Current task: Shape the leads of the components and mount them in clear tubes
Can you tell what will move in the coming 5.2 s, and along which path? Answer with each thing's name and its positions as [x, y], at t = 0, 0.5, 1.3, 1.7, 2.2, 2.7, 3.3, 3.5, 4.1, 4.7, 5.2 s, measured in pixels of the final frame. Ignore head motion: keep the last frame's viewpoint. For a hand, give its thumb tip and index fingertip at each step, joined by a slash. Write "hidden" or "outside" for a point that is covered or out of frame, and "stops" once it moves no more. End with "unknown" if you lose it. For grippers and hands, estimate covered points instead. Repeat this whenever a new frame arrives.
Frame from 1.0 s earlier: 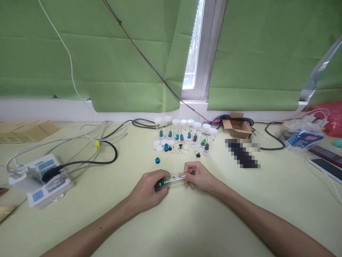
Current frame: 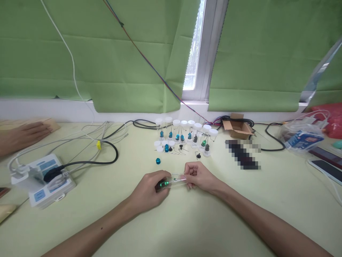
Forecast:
clear tube with green component: [171, 182] [171, 183] [164, 176] [161, 169] [161, 168] [161, 167] [163, 168] [163, 168] [162, 166] [164, 170] [169, 172]
thin bent metal rod: hidden hidden [179, 174] [179, 174] [179, 174] [179, 174] [178, 177] [178, 177] [178, 171] [184, 160] [184, 164]
left hand: [165, 186]/[171, 182] [165, 186]/[171, 183] [168, 178]/[169, 174] [166, 171]/[163, 174] [167, 170]/[163, 171] [167, 171]/[161, 172] [156, 164]/[158, 159] [157, 164]/[158, 160] [165, 170]/[162, 164] [165, 172]/[166, 164] [168, 176]/[171, 166]
right hand: [179, 179]/[188, 179] [179, 181]/[188, 180] [186, 162]/[189, 170] [189, 161]/[189, 167] [189, 165]/[186, 162] [189, 168]/[186, 159] [185, 173]/[183, 176] [185, 173]/[184, 176] [185, 170]/[184, 175] [193, 161]/[189, 165] [191, 162]/[188, 165]

